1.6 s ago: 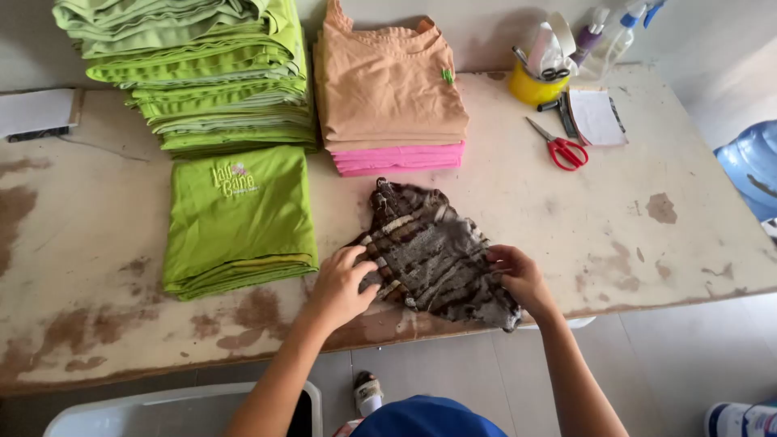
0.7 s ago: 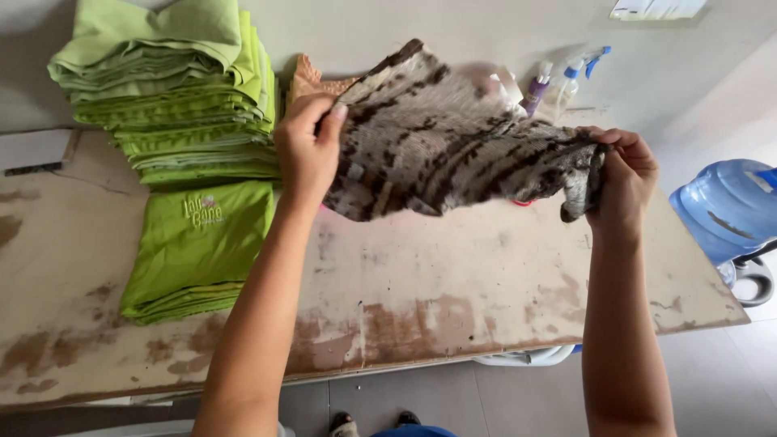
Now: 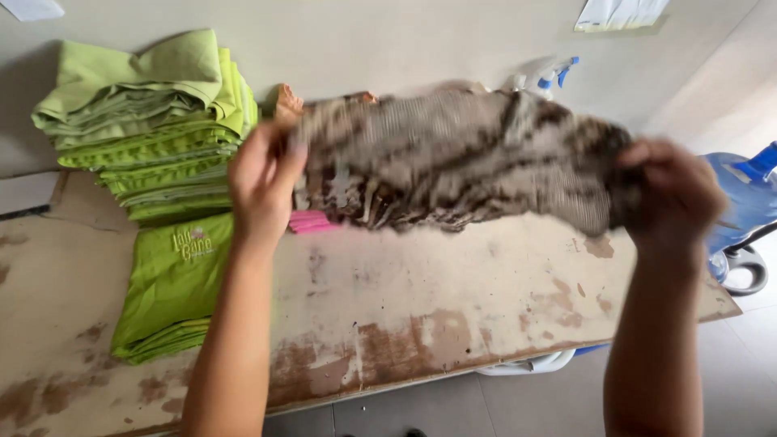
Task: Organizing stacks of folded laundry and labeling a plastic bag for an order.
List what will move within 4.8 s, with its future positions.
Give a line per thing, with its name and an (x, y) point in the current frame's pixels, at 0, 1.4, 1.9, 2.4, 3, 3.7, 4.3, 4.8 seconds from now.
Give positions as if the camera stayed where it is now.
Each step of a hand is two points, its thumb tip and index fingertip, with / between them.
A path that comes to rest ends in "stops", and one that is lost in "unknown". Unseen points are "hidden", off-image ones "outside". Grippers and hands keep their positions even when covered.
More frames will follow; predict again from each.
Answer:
brown and grey patterned garment: (455, 160) (379, 295) (368, 288) (367, 278) (95, 294) outside stops
stack of folded peach and pink shirts: (306, 218) (306, 218) (306, 218) (306, 218) (306, 218) (356, 154) (341, 161) (341, 161)
left hand: (303, 150)/(302, 137) (356, 298)/(349, 287) (363, 251)/(384, 248) (349, 299)/(317, 273) (75, 319)/(21, 283) (284, 291)/(258, 256) (252, 299)/(216, 272) (246, 290)/(213, 261)
right hand: (661, 170)/(632, 155) (446, 284)/(471, 283) (396, 274)/(393, 252) (367, 295)/(377, 268) (164, 265)/(144, 248) (327, 222)/(325, 210) (267, 257)/(263, 232) (250, 245)/(256, 214)

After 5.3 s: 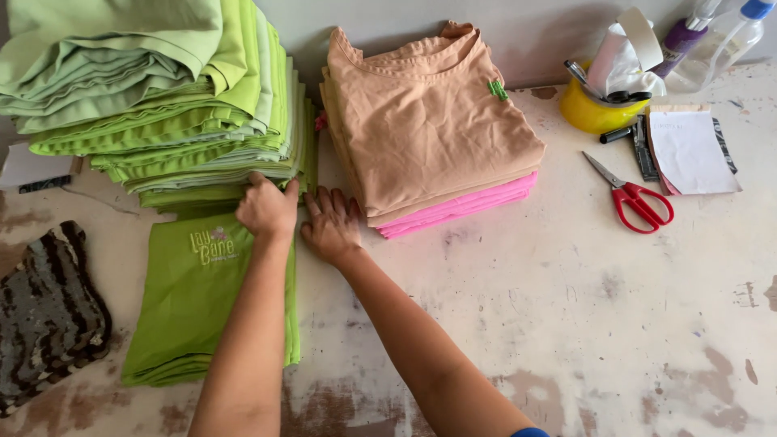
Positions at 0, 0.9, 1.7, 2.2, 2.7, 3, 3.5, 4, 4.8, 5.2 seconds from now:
left hand: (295, 181)/(262, 187) (300, 182)/(267, 187) (294, 171)/(261, 183) (284, 155)/(273, 183) (280, 153)/(267, 179) (283, 155)/(271, 180) (283, 155)/(271, 175) (283, 153)/(275, 166) (271, 152)/(270, 154) (270, 122)/(268, 151)
right hand: (305, 227)/(310, 191) (306, 231)/(313, 200) (302, 186)/(299, 147) (310, 194)/(290, 157) (310, 194)/(289, 155) (295, 181)/(287, 121) (282, 175)/(280, 126) (298, 166)/(308, 111) (299, 175)/(277, 124) (303, 173)/(282, 124)

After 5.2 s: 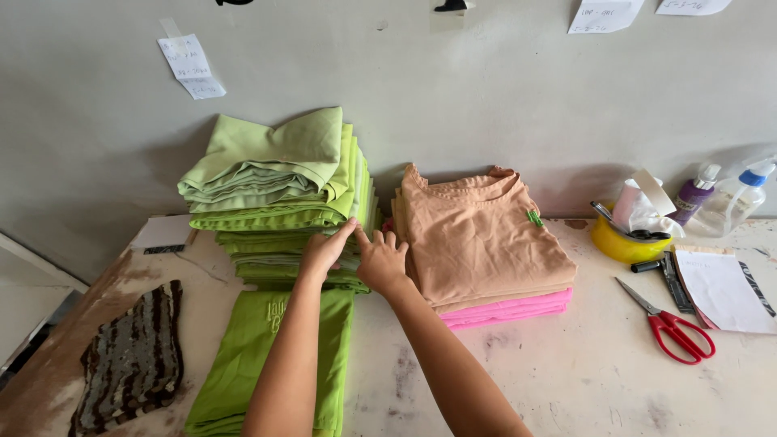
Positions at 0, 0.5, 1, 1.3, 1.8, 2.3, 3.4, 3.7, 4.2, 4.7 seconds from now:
left hand: (354, 221)/(344, 243) (352, 214)/(341, 234) (343, 218)/(342, 227) (338, 215)/(336, 238) (338, 222)/(342, 228) (335, 223)/(341, 225) (344, 314)/(328, 291) (350, 315)/(334, 292) (400, 370)/(390, 341) (589, 359)/(574, 330)
right hand: (369, 263)/(360, 224) (370, 267)/(361, 224) (371, 265)/(361, 223) (371, 263)/(360, 221) (349, 236)/(336, 190) (353, 249)/(338, 197) (374, 380)/(382, 351) (379, 381)/(388, 353) (452, 428)/(454, 401) (618, 355)/(618, 346)

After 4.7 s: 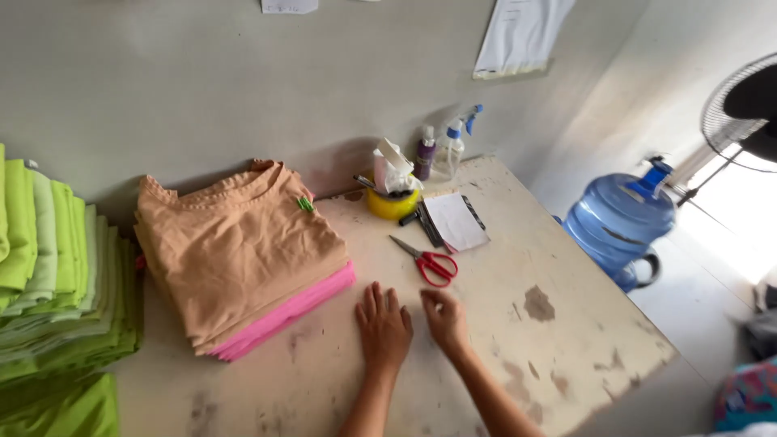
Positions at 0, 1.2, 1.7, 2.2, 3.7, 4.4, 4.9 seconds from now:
roll of white plastic bags: (381, 169) (394, 176) (399, 174) (425, 215) (404, 321) (394, 324) (402, 342)
roll of masking tape: (396, 158) (416, 176) (431, 187) hidden (461, 227) stops
translucent plastic bag: hidden hidden hidden hidden (476, 282) (476, 279) (499, 264)
left hand: (404, 310)/(390, 290) (403, 304)/(391, 289) (410, 302)/(397, 286) (394, 288)/(383, 279) (403, 314)/(403, 297) (412, 320)/(411, 303) (393, 370)/(394, 351)
right hand: (424, 297)/(423, 289) (405, 190)/(392, 165) (414, 183)/(395, 163) (434, 248)/(449, 222) (409, 327)/(417, 297) (409, 329)/(409, 318) (455, 278)/(458, 281)

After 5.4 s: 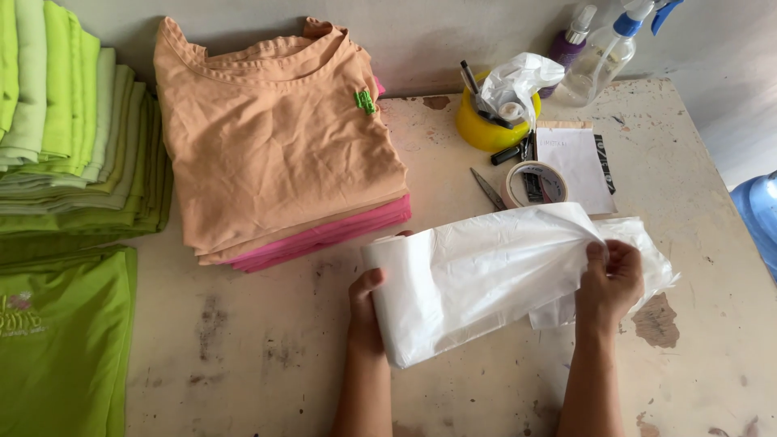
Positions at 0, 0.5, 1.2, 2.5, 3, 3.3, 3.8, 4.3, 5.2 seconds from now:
roll of white plastic bags: (401, 301) (435, 308) (428, 304) (436, 313) (451, 308) (456, 309) (452, 315) (466, 339) (649, 274)
translucent plastic bag: (546, 261) (578, 269) (583, 272) (601, 293) (620, 289) (624, 288) (634, 297) (623, 318) outside
left hand: (439, 286)/(443, 255) (438, 275)/(443, 247) (399, 259)/(435, 241) (447, 290)/(451, 260) (451, 286)/(455, 255) (455, 290)/(457, 257) (457, 282)/(458, 258) (484, 309)/(471, 271) (568, 234)/(590, 224)
right hand: (595, 242)/(596, 252) (434, 291)/(455, 249) (479, 266)/(487, 272) (481, 270)/(471, 275) (484, 258)/(475, 265) (485, 255)/(475, 265) (492, 267)/(474, 261) (503, 253)/(494, 263) (647, 339)/(631, 370)

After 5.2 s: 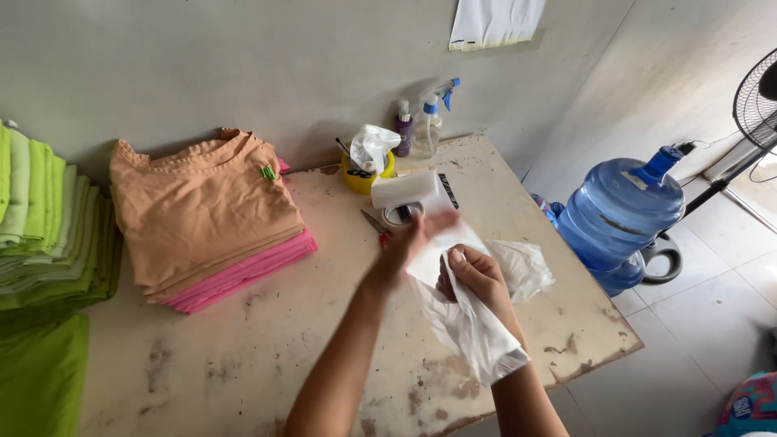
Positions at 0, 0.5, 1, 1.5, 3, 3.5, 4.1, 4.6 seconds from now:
translucent plastic bag: (474, 291) (508, 299) (423, 284) (421, 293) (414, 340) (444, 320) (415, 350) (467, 324)
left hand: (423, 217)/(447, 215) (356, 350)/(350, 351) (370, 307)/(366, 279) (366, 295)/(390, 294) (338, 285)/(351, 289) (309, 297)/(306, 297) (371, 338)/(378, 316) (312, 329)/(304, 329)
right hand: (453, 252)/(452, 275) (672, 183)/(649, 184) (405, 296)/(387, 302) (411, 301)/(402, 298) (455, 340)/(402, 319) (582, 314)/(566, 300) (430, 321)/(420, 309) (564, 276)/(555, 266)

